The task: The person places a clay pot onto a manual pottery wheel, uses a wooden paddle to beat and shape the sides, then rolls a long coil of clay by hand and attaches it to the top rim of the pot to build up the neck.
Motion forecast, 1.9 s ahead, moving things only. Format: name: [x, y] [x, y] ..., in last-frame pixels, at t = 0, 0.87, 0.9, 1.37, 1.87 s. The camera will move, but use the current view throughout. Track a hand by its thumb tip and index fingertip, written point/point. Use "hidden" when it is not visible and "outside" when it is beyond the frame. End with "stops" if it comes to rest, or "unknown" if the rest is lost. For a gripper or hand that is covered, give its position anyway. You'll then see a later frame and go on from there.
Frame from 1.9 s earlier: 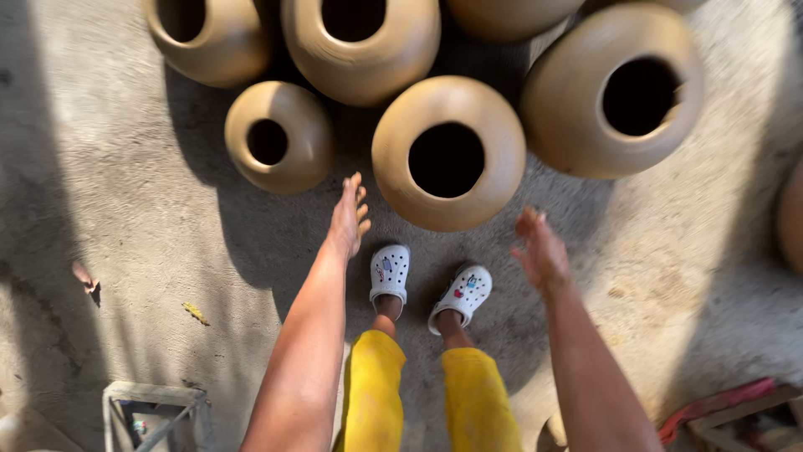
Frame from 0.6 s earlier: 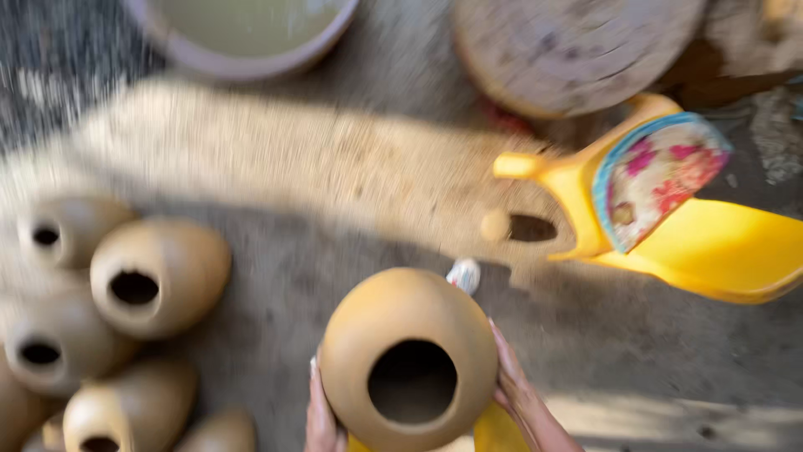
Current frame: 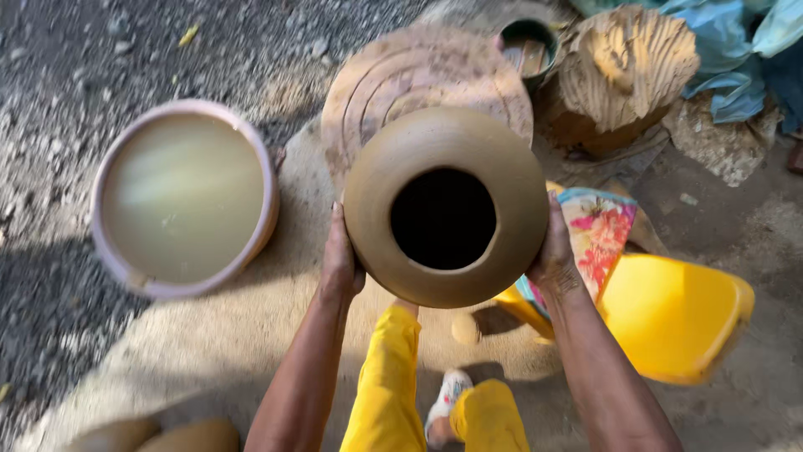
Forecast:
round tan clay pot: [445, 207] [474, 123] [473, 123] [485, 118] [483, 118]
left hand: [335, 214]/[368, 206] [398, 64]/[399, 78] [405, 61]/[403, 72] [426, 58]/[411, 53] [383, 71]/[406, 87]
right hand: [553, 199]/[515, 191] [583, 78]/[565, 81] [572, 77]/[562, 80] [560, 72]/[559, 75] [558, 43]/[534, 72]

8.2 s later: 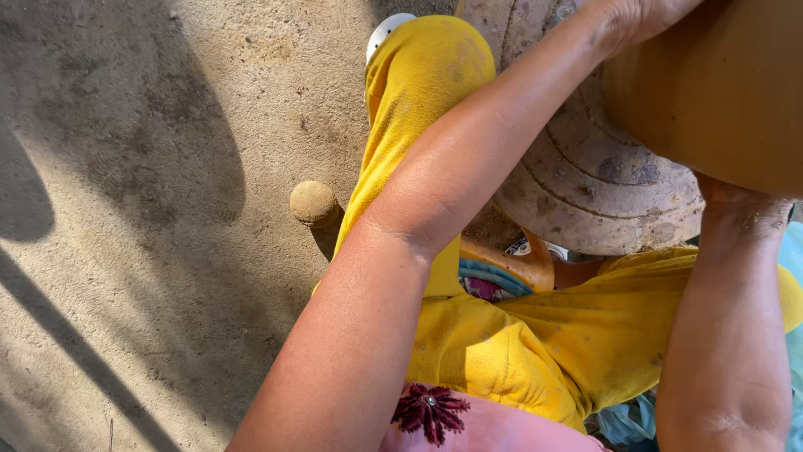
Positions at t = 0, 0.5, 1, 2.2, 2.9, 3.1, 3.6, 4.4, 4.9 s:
round tan clay pot: [715, 88] [730, 120] outside [701, 2] outside outside outside [729, 5] [739, 7]
flat wooden paddle: hidden hidden [542, 324] [575, 405] outside outside outside [789, 169] outside
round pottery wheel with ring grooves: [615, 107] [615, 107] [615, 107] [615, 107] [650, 101] [652, 98] [674, 114] [685, 120] [691, 115]
right hand: [743, 101]/outside [751, 107]/outside [770, 342]/outside [491, 381]/[496, 382] [560, 406]/[570, 402] [761, 427]/[792, 433] [694, 220]/[730, 221] [642, 212]/[667, 201] [666, 211]/[694, 205]

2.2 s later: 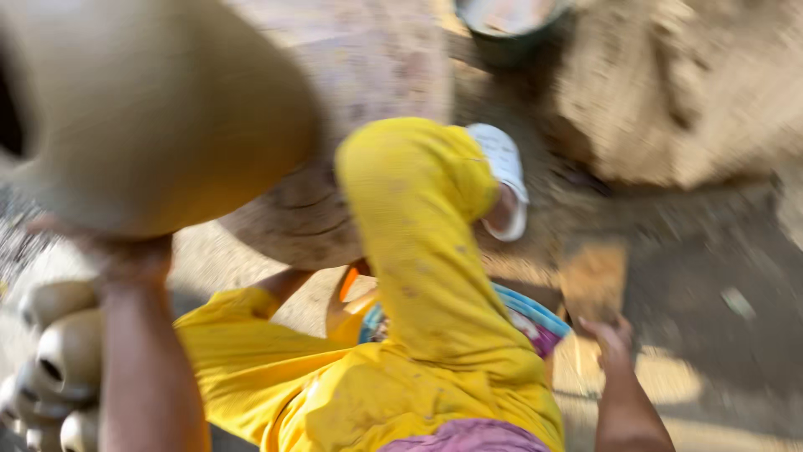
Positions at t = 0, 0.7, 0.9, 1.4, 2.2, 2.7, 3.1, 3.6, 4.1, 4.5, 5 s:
round tan clay pot: [144, 107] [158, 81] [158, 81] [158, 81] [154, 79] [151, 77] [158, 83] [155, 80] [159, 80] [160, 81] [168, 71]
flat wooden paddle: [593, 286] [560, 331] [492, 362] outside [284, 40] outside [304, 87] [342, 17] [281, 38] [304, 33] [285, 59]
round pottery wheel with ring grooves: [314, 113] [259, 110] [254, 109] [218, 137] [224, 129] [217, 126] [223, 132] [214, 132] [226, 132] stops
left hand: [296, 158]/[296, 111] [278, 270]/[232, 217] [283, 274]/[247, 218] [7, 226]/outside [52, 194]/outside [76, 213]/outside [24, 216]/outside [52, 214]/outside outside [11, 214]/outside outside
right hand: [574, 315]/[604, 302] [607, 293]/[622, 275] [623, 163]/[658, 126] [331, 127]/[332, 100] [333, 154]/[328, 130] [329, 139]/[334, 110] [345, 175]/[339, 128] [339, 157]/[334, 138] [342, 153]/[340, 91] [347, 151]/[345, 119] [342, 163]/[342, 102]

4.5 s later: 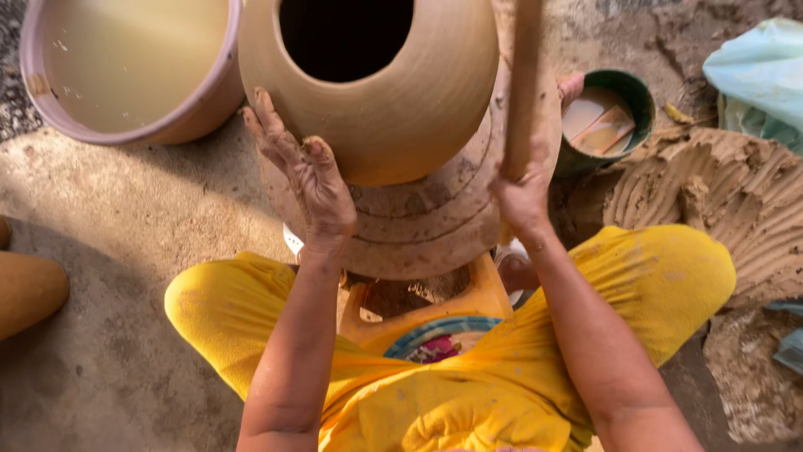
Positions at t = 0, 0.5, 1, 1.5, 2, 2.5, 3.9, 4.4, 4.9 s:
flat wooden paddle: [522, 88] [503, 101] [552, 79] [517, 83] [581, 78] [495, 100] [566, 91] [508, 93] [524, 102]
left hand: [315, 146]/[261, 101] [295, 135]/[247, 86] [328, 143]/[272, 107] [365, 161]/[289, 119] [332, 149]/[266, 119] [353, 176]/[274, 137] [298, 160]/[236, 136] [330, 165]/[257, 130] [308, 160]/[251, 131]
right hand: [488, 183]/[496, 158] [485, 191]/[505, 144] [493, 186]/[503, 153] [489, 177]/[502, 142] [492, 172]/[505, 150] [482, 200]/[500, 139] [492, 180]/[500, 161] [486, 197]/[506, 140] [477, 193]/[476, 173]

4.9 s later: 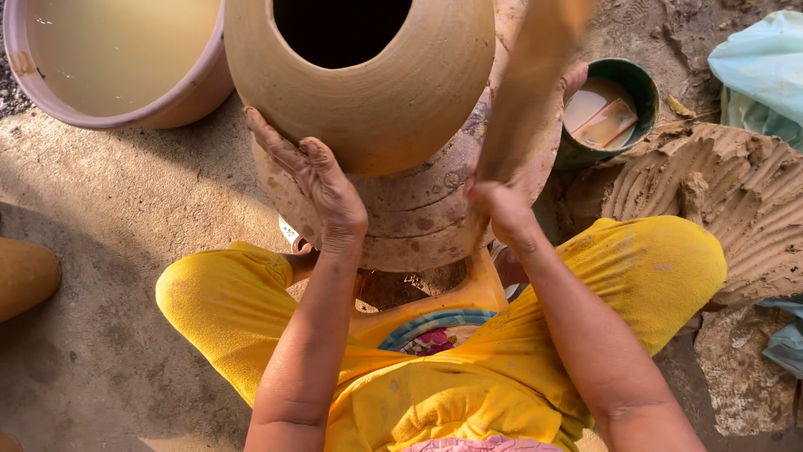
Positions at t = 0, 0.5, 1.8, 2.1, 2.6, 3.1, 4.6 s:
flat wooden paddle: [527, 94] [519, 83] [538, 82] [528, 82] [508, 90] [524, 81] [516, 78]
left hand: [306, 149]/[247, 118] [294, 144]/[240, 110] [295, 148]/[244, 110] [280, 152]/[223, 117] [305, 151]/[244, 113] [284, 161]/[229, 122] [314, 149]/[265, 118]
right hand: [476, 186]/[475, 166] [484, 177]/[488, 151] [488, 176]/[495, 149] [492, 175]/[502, 144] [482, 177]/[487, 156] [497, 155]/[502, 122] [504, 165]/[527, 103]

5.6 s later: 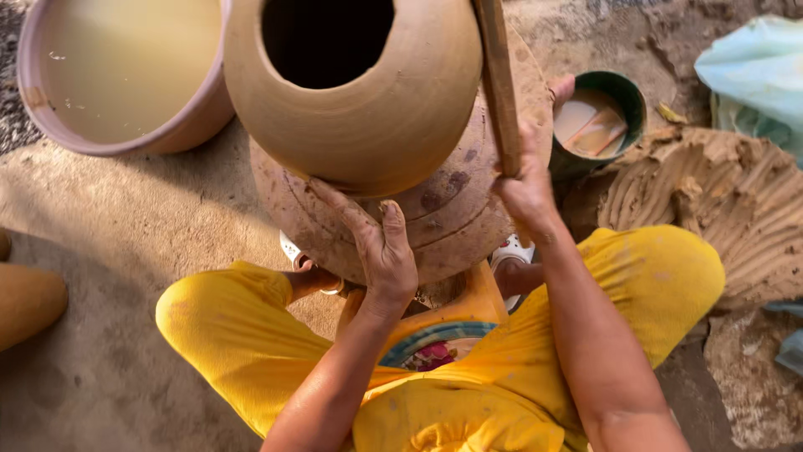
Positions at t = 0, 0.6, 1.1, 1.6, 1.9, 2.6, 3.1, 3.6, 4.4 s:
round tan clay pot: [353, 80] [354, 84] [350, 76] [353, 70] [352, 75] [368, 74] [355, 73] [346, 72] [347, 74]
flat wooden paddle: [498, 88] [495, 79] [542, 73] [511, 63] [500, 88] [522, 73] [503, 79] [526, 60] [495, 91]
round pottery wheel with ring grooves: [400, 139] [403, 139] [396, 128] [386, 134] [381, 137] [386, 140] [374, 139] [364, 135] [371, 140]
left hand: [391, 198]/[319, 175] [262, 172]/[216, 134] [299, 178]/[243, 133] [370, 194]/[292, 150] [411, 203]/[327, 162] [289, 165]/[254, 129] [341, 179]/[280, 148] [390, 199]/[314, 163] [326, 176]/[266, 147]
right hand: [495, 183]/[499, 142] [500, 161]/[517, 95] [499, 147]/[516, 94] [497, 164]/[509, 117] [486, 177]/[490, 146] [484, 179]/[491, 154] [483, 178]/[489, 156] [482, 167]/[482, 150] [473, 176]/[476, 162]

